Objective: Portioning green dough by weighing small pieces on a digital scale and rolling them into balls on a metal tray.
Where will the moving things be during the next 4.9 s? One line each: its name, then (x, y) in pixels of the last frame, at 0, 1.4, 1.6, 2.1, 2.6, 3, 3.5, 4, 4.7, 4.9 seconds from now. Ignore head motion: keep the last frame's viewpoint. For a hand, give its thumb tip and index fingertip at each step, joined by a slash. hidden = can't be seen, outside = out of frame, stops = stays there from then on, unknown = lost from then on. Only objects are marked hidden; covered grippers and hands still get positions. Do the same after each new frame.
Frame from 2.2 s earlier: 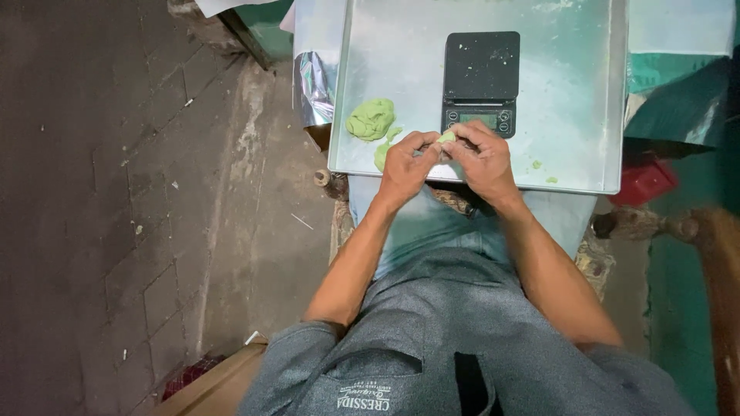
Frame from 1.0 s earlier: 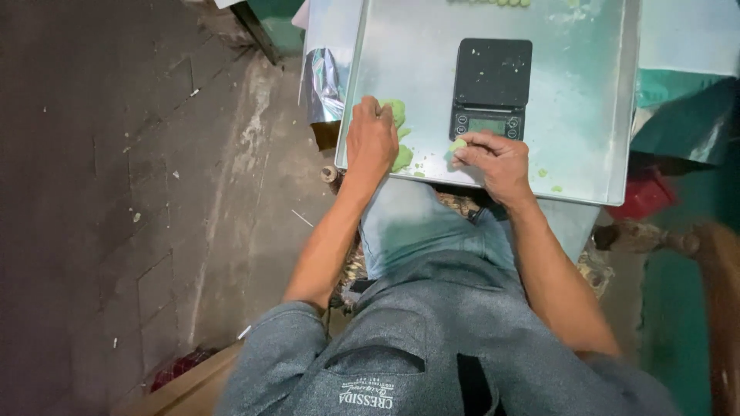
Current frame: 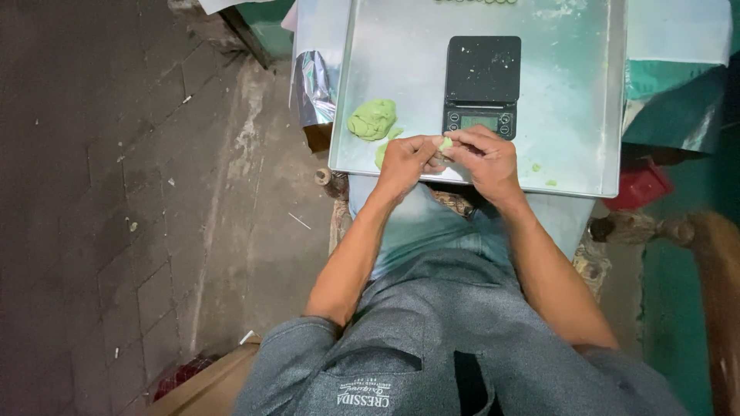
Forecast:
small green dough ball: (446, 144) (444, 150) (446, 150) (449, 151) (460, 144) (466, 133) (452, 145) (448, 152) (470, 133) (466, 138)
left hand: (439, 140)/(444, 140) (443, 140)/(447, 152) (448, 145)/(447, 158) (446, 150)/(453, 160) (434, 142)/(440, 139) (453, 161)/(449, 125) (441, 152)/(446, 136) (451, 157)/(448, 137) (428, 138)/(430, 114) (413, 131)/(416, 116)
right hand: (444, 150)/(451, 133) (436, 155)/(446, 137) (439, 151)/(442, 142) (437, 152)/(438, 141) (450, 145)/(451, 134) (463, 131)/(453, 136) (448, 150)/(447, 134) (448, 143)/(442, 143) (460, 140)/(464, 124) (457, 145)/(461, 131)

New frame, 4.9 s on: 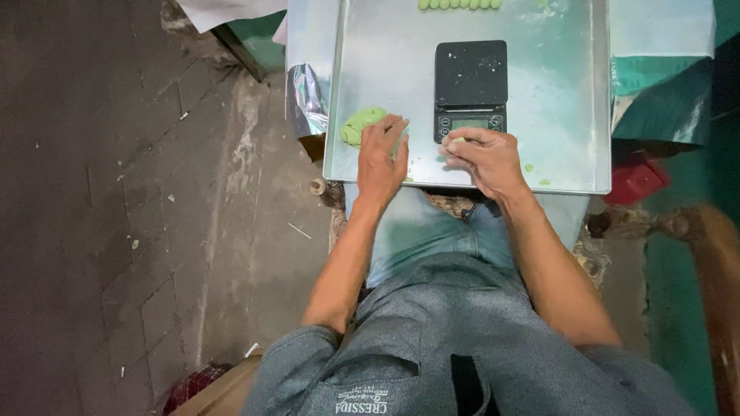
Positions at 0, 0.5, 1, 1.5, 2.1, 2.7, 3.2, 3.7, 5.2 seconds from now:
left hand: (405, 137)/(407, 122) (411, 145)/(411, 137) (412, 145)/(412, 141) stops
right hand: (450, 148)/(453, 134) (450, 146)/(450, 130) (452, 142)/(450, 128) (458, 141)/(459, 126) (454, 141)/(455, 133) (456, 141)/(457, 124) (461, 135)/(454, 126) (461, 140)/(460, 129) (471, 132)/(464, 122)

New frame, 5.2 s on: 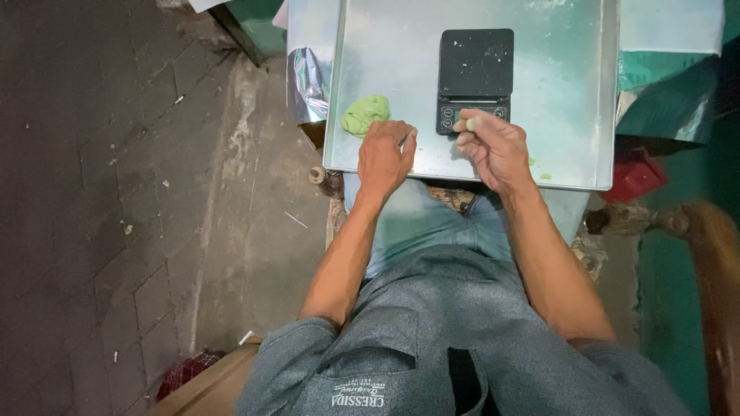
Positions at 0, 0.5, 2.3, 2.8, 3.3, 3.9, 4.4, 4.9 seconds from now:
small green dough ball: (471, 124) (473, 129) outside stops
left hand: (413, 133)/(413, 133) (412, 134)/(412, 133) (418, 135)/(419, 132) (361, 116)/(361, 102) (372, 137)/(379, 121) (399, 154)/(392, 135) (398, 149)/(388, 122) (401, 142)/(398, 127)
right hand: (475, 123)/(468, 113) (475, 119)/(464, 121) outside (412, 56)/(411, 48) (397, 162)/(394, 141) (405, 151)/(408, 146) (406, 136)/(411, 121) (411, 136)/(413, 126)

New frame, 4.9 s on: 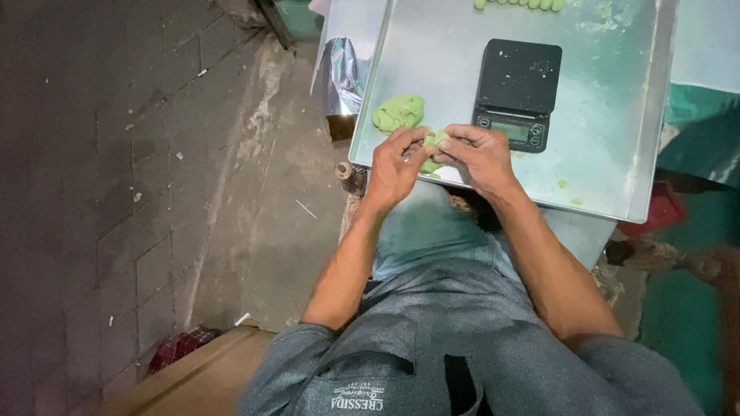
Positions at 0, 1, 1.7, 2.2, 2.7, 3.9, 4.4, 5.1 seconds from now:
medium green dough chunk: (429, 162) (448, 154) stops
small green dough piece: (437, 138) (473, 117) (518, 84) (523, 84) (476, 142) (491, 139) (480, 150) (479, 157)
left hand: (432, 149)/(431, 134) (438, 165)/(428, 144) (424, 137)/(420, 118) (471, 144)/(479, 124) (475, 137)/(479, 122) (431, 151)/(438, 140) (475, 147)/(473, 139) (477, 164)/(477, 144)
right hand: (441, 143)/(445, 133) (479, 122)/(481, 112) (526, 77)/(530, 81) (517, 91)/(529, 73) (487, 138)/(483, 132) (496, 146)/(504, 133) (481, 159)/(491, 133) (486, 159)/(483, 158)

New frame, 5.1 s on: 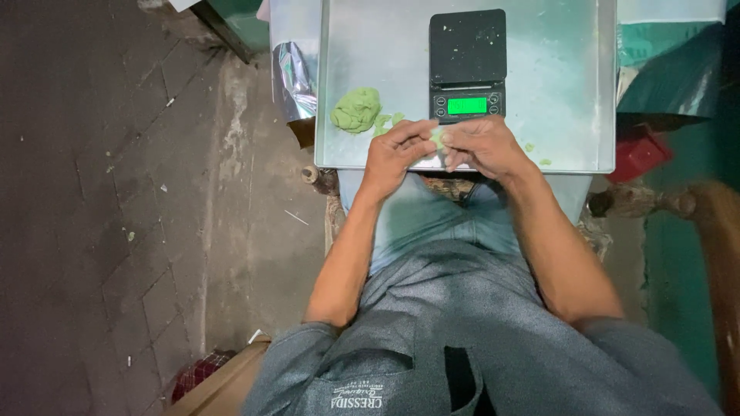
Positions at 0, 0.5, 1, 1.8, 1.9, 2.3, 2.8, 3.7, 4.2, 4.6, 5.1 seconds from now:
small green dough piece: (437, 136) (436, 127) (432, 131) (431, 130) (429, 132) (426, 123) (431, 132) (432, 128) (432, 125) (437, 130) (431, 128)
left hand: (435, 144)/(431, 124) (436, 129)/(432, 118) (423, 125)/(436, 139) (426, 130)/(436, 147) (423, 133)/(435, 138) (424, 128)/(428, 126) (424, 129)/(429, 126) (430, 129)/(436, 124) (425, 129)/(424, 119) (431, 131)/(431, 121) (438, 131)/(436, 128)
right hand: (446, 137)/(443, 137) (439, 135)/(440, 121) (431, 136)/(439, 123) (430, 136)/(434, 133) (433, 137)/(432, 133) (429, 136)/(425, 119) (432, 134)/(427, 120) (428, 137)/(431, 125) (436, 128)/(434, 118) (440, 136)/(446, 120) (431, 135)/(437, 122)

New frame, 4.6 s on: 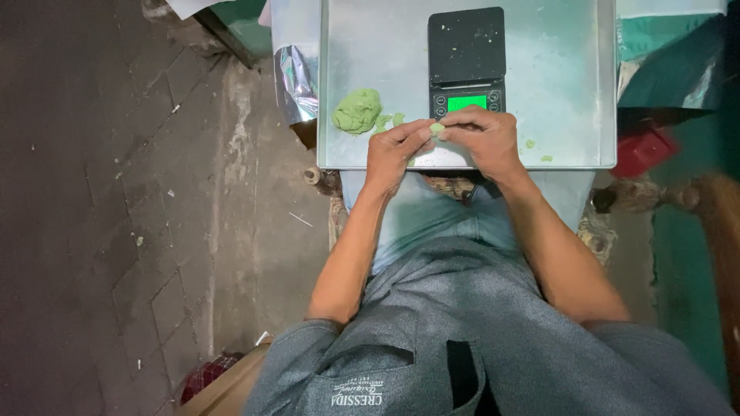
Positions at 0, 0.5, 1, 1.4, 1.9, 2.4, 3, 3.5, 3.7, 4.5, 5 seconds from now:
small green dough piece: (437, 128) (431, 127) (435, 134) (446, 127) (459, 119) (452, 120) (463, 115) (462, 116) (457, 123) (433, 124) (437, 127)
left hand: (431, 130)/(431, 120) (438, 130)/(436, 127) (430, 131)/(439, 142) (434, 135)/(441, 148) (409, 122)/(418, 122) (364, 115)/(372, 109) (367, 117)/(377, 113) (378, 116)/(382, 110) (413, 128)/(418, 115) (431, 135)/(427, 122) (436, 133)/(431, 118)
right hand: (440, 135)/(446, 118) (431, 134)/(437, 121) (426, 140)/(428, 125) (425, 142)/(425, 128) (451, 119)/(446, 128) (446, 127)/(444, 119) (462, 117)/(461, 106) (462, 119)/(455, 100) (459, 123)/(452, 111) (444, 126)/(443, 115) (443, 128)/(443, 117)

